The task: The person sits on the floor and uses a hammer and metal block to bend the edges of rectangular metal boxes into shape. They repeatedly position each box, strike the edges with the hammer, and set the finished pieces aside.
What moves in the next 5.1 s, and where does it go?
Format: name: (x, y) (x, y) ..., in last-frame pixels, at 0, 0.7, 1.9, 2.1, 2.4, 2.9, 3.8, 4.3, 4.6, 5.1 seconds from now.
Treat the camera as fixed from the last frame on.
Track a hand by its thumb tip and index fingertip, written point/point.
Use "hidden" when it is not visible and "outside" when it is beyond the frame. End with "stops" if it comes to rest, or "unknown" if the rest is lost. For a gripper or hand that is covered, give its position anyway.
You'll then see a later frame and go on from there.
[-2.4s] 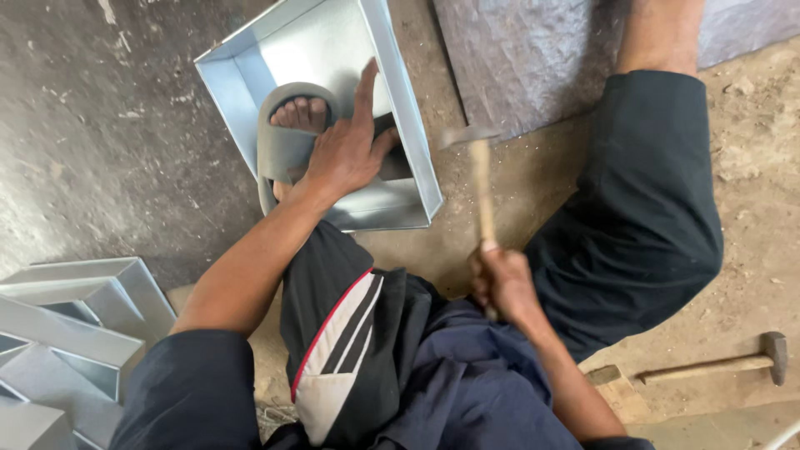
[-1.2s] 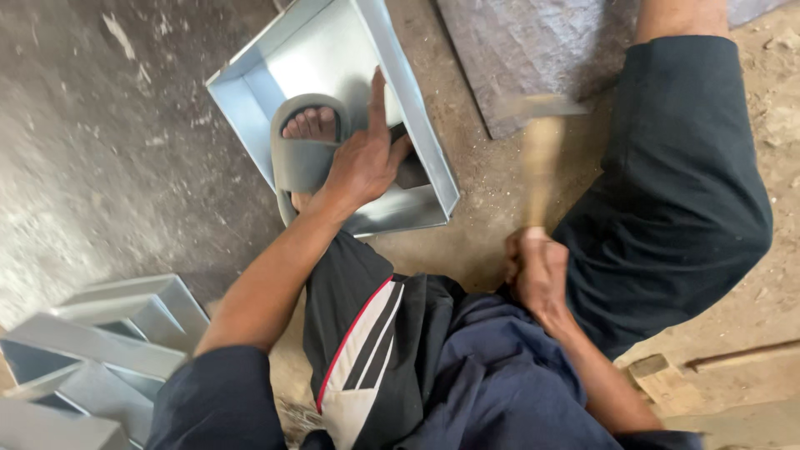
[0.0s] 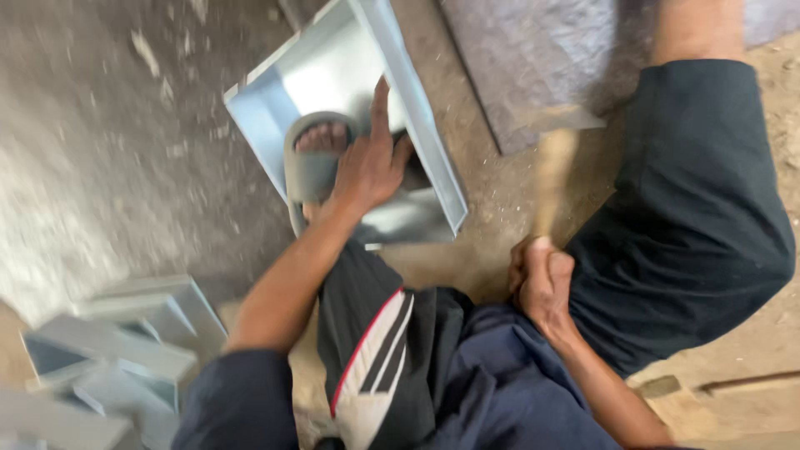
wooden-handled hammer: (548, 194) (538, 165) (606, 105) (576, 136) (553, 159) (563, 129) (502, 173) (493, 152) (495, 134) (486, 122)
dark flat metal block with shank: (408, 165) (408, 157) (389, 115) (395, 117) (393, 118) (393, 111) (396, 122) (386, 106) (377, 96) (367, 87)
left hand: (408, 139)/(374, 78) (414, 125)/(379, 62) (411, 79)/(371, 12) (416, 87)/(375, 20) (413, 84)/(370, 20) (409, 82)/(370, 19) (410, 85)/(366, 23) (398, 66)/(358, 2) (392, 51)/(360, 7) (384, 36)/(354, 5)
right hand: (537, 235)/(514, 264) (530, 199)/(520, 229) (550, 167)/(537, 190) (557, 181)/(532, 206) (522, 207)/(516, 229) (548, 166)/(529, 185) (517, 203)/(507, 234) (514, 181)/(504, 210) (512, 159)/(500, 192) (507, 145)/(499, 178)

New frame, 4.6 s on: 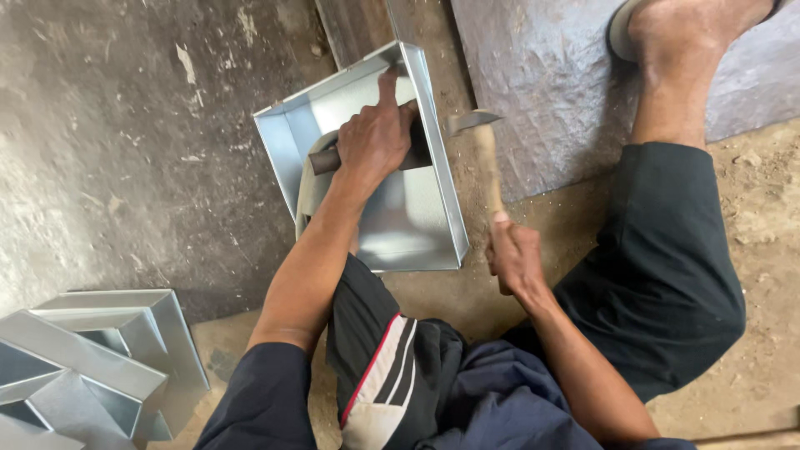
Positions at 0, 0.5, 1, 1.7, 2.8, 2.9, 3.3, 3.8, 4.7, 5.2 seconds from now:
wooden-handled hammer: (492, 190) (486, 179) (480, 177) (527, 169) (428, 19) (415, 15) (416, 19) (420, 28) (494, 79) (495, 86)
dark flat metal block with shank: (394, 144) (387, 135) (383, 135) (366, 106) (357, 72) (353, 73) (340, 80) (358, 68) (365, 69) (365, 66)
left hand: (413, 109)/(391, 70) (409, 96)/(386, 67) (403, 98)/(381, 68) (361, 102)/(343, 79) (361, 89)/(341, 53) (354, 91)/(335, 57) (349, 90)/(327, 51) (367, 76)/(347, 50) (409, 80)/(349, 44) (406, 77)/(357, 55)
right hand: (507, 213)/(493, 241) (503, 200)/(493, 228) (494, 197)/(490, 227) (523, 177)/(506, 213) (395, 93)/(420, 46) (395, 89)/(407, 41) (392, 88)/(406, 41) (393, 90)/(404, 42) (509, 112)/(503, 140) (518, 85)/(516, 130)

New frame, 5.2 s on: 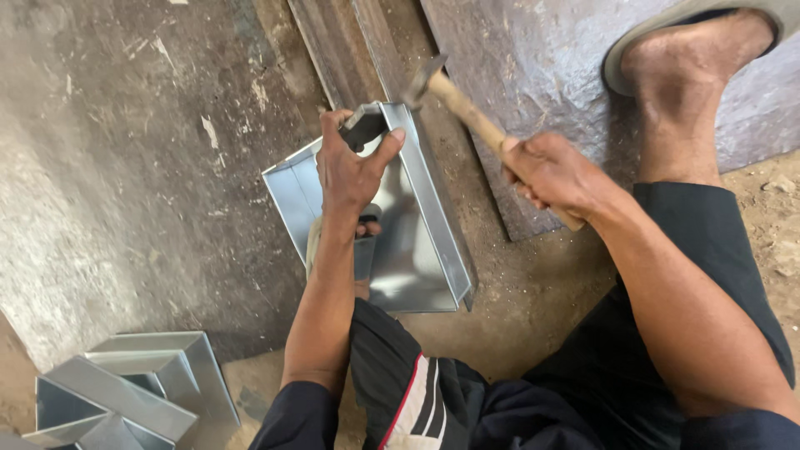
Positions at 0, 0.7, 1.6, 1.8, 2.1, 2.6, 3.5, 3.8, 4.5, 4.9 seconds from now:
wooden-handled hammer: (490, 135) (489, 141) (500, 123) (479, 139) (472, 153) (477, 169) (450, 176) (452, 169) (446, 171) (462, 162)
right hand: (513, 133)/(515, 175) (500, 150)/(508, 187) (492, 167)/(487, 196) (480, 167)/(474, 206) (464, 195)/(462, 227) (470, 196)/(463, 228) (462, 190)/(446, 231) (451, 193)/(443, 233) (451, 185)/(449, 230) (464, 181)/(452, 220)

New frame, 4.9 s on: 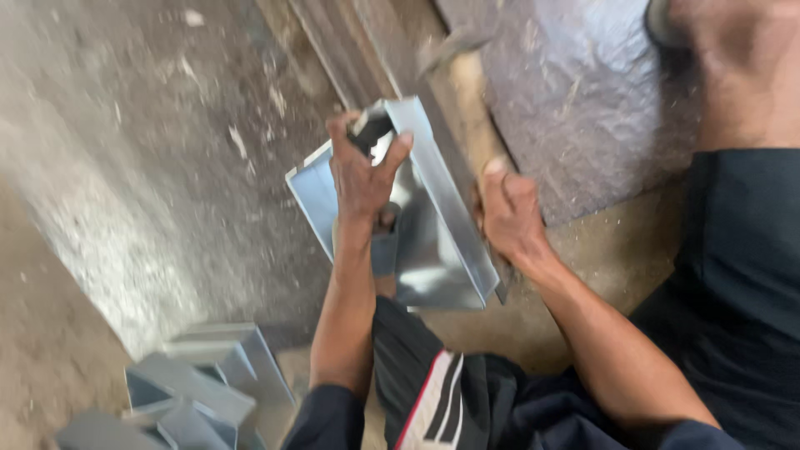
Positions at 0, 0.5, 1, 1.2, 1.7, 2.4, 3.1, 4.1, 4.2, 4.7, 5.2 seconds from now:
wooden-handled hammer: (484, 144) (487, 140) (480, 146) (472, 150) (553, 137) (571, 140) (601, 232) (537, 139) (533, 141) (512, 163) (512, 186)
dark flat metal block with shank: (370, 129) (368, 127) (367, 129) (367, 129) (381, 125) (386, 132) (396, 162) (393, 140) stops
left hand: (408, 136)/(358, 115) (406, 135)/(357, 113) (404, 135)/(356, 116) (406, 135)/(357, 114) (393, 130)/(360, 103) (386, 157)/(370, 117) (413, 153)/(393, 110) (430, 159)/(415, 95) (419, 160)/(415, 92) (434, 167)/(416, 104) (427, 165)/(413, 99)
right hand: (488, 165)/(478, 208) (490, 163)/(481, 204) (482, 168)/(480, 209) (478, 162)/(480, 204) (548, 151)/(549, 115) (550, 149)/(554, 101) (586, 235)/(579, 246) (539, 174)/(533, 198) (543, 163)/(535, 186) (532, 189)/(526, 206) (532, 212)/(528, 240)

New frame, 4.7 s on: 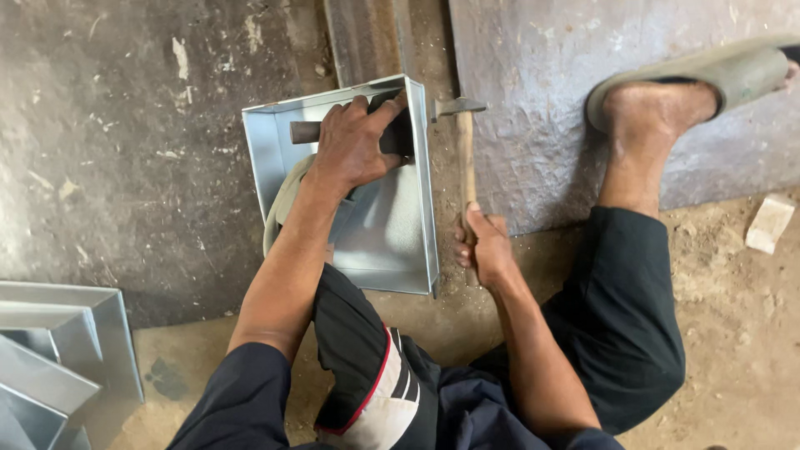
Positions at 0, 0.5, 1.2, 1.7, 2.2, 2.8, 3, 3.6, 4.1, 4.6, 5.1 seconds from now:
wooden-handled hammer: (468, 181) (462, 200) (494, 182) (499, 173) (495, 164) (505, 205) (526, 160) (501, 81) (451, 159) (456, 167) (462, 166)
right hand: (477, 207)/(470, 220) (472, 226)/(463, 250) (472, 217)/(458, 243) (468, 205)/(458, 228) (464, 195)/(456, 216) (486, 215)/(480, 229) (507, 151)/(508, 122) (495, 104)/(508, 50) (457, 150)/(481, 110) (442, 133)/(431, 113) (443, 140)/(443, 113)

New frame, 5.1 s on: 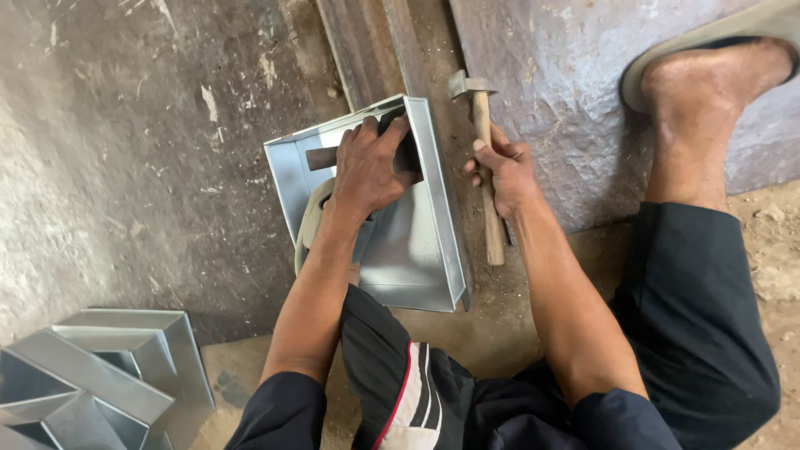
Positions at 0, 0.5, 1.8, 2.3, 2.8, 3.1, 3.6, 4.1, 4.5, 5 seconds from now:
rectangular sheet metal box: (369, 206) (369, 206) (369, 206) (369, 206) (369, 206) (369, 206) (369, 206) (346, 179) (318, 201) (476, 154)
wooden-handled hammer: (486, 169) (483, 144) (606, 292) (565, 318) (562, 271) (548, 276) (797, 446) outside stops
dark flat metal block with shank: (378, 150) (382, 146) (312, 377) (304, 404) (291, 447) outside hidden hidden hidden hidden
left hand: (413, 177)/(406, 118) (412, 172)/(408, 113) (313, 347)/(306, 339) (416, 284)/(398, 252) outside outside (415, 293)/(403, 248) (410, 186)/(399, 159) (164, 239)/(207, 183) (386, 177)/(413, 166)
right hand: (462, 144)/(461, 115) (479, 150)/(486, 102) (583, 213)/(587, 187) (535, 242)/(537, 224) (538, 212)/(543, 195) (533, 226)/(535, 203) (780, 401)/(795, 369) (685, 406)/(706, 410) (658, 389)/(669, 391) (650, 413)/(641, 416)

